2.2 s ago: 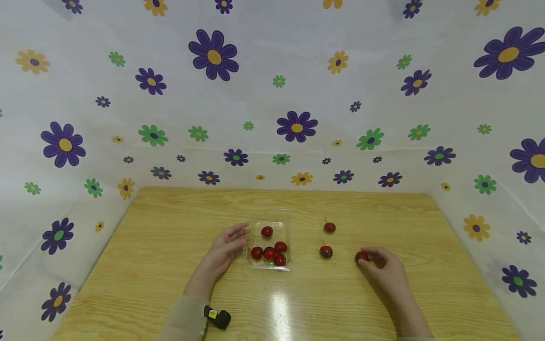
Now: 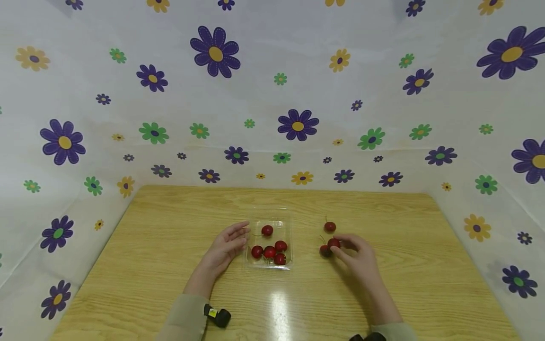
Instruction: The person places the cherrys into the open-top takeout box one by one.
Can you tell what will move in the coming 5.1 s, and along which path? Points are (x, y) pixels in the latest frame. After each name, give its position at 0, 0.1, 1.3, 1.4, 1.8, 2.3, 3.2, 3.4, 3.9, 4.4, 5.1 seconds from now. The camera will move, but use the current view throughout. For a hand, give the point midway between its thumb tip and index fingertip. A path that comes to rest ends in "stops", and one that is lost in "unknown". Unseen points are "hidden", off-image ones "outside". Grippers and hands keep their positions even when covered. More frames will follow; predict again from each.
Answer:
red cherry: (334, 244) (333, 244) (305, 234) (303, 233) (292, 234) (278, 236) (271, 243) (270, 243) (269, 243) (262, 241) (262, 241)
right hand: (332, 239) (331, 239) (305, 230) (302, 230) (291, 231) (278, 232) (270, 240) (270, 240) (270, 240) (270, 240) (279, 233)

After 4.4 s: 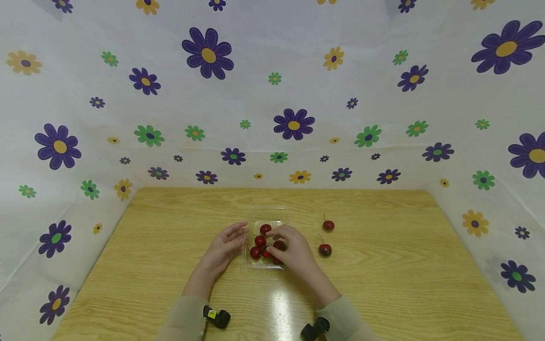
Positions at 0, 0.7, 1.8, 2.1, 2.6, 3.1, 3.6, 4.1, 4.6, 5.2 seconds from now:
right hand: (268, 240) (277, 233) (304, 221) (310, 218) (321, 217) (329, 217) (332, 218) (330, 221) stops

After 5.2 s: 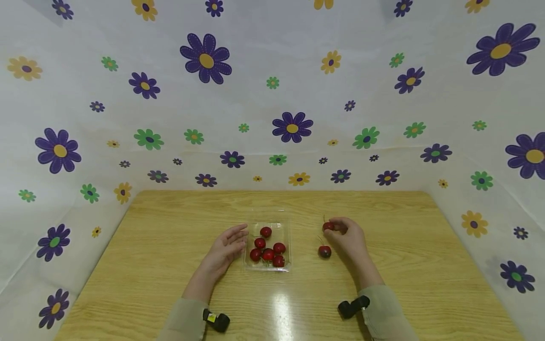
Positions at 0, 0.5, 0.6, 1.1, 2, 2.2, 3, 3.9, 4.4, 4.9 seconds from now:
red cherry: (329, 227) (326, 225) (325, 226) (317, 225) (296, 229) (292, 231) (278, 238) (272, 245) stops
right hand: (327, 224) (324, 223) (323, 223) (317, 221) (296, 226) (292, 228) (279, 236) (272, 243) stops

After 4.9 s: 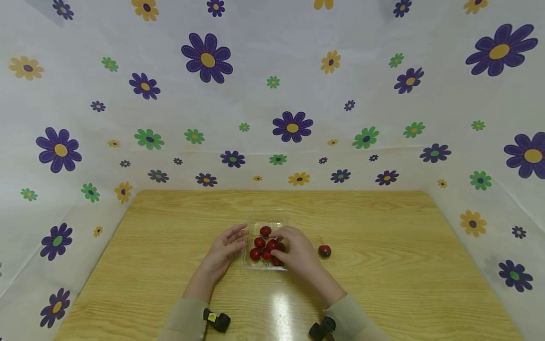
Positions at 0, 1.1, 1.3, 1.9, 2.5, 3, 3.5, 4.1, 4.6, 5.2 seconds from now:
red cherry: (272, 245) (274, 228) stops
right hand: (272, 242) (289, 234) (296, 234) (308, 234) (319, 237) (323, 240) (325, 245) stops

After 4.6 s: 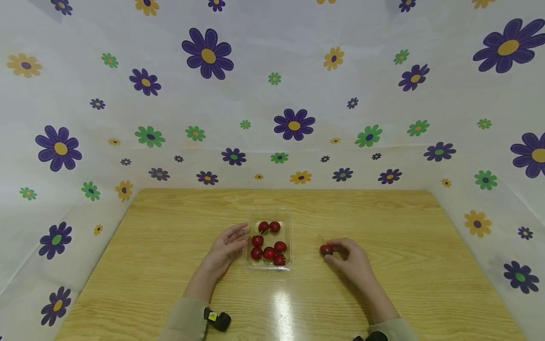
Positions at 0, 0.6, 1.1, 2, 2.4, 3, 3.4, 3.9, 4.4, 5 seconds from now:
red cherry with a dark patch: (326, 250) (327, 249) (323, 246) (304, 240) (294, 237) (282, 237) (276, 238) (271, 240) stops
right hand: (327, 247) (327, 246) (323, 243) (305, 238) (295, 235) (284, 235) (277, 237) (272, 238) (271, 241) (270, 242)

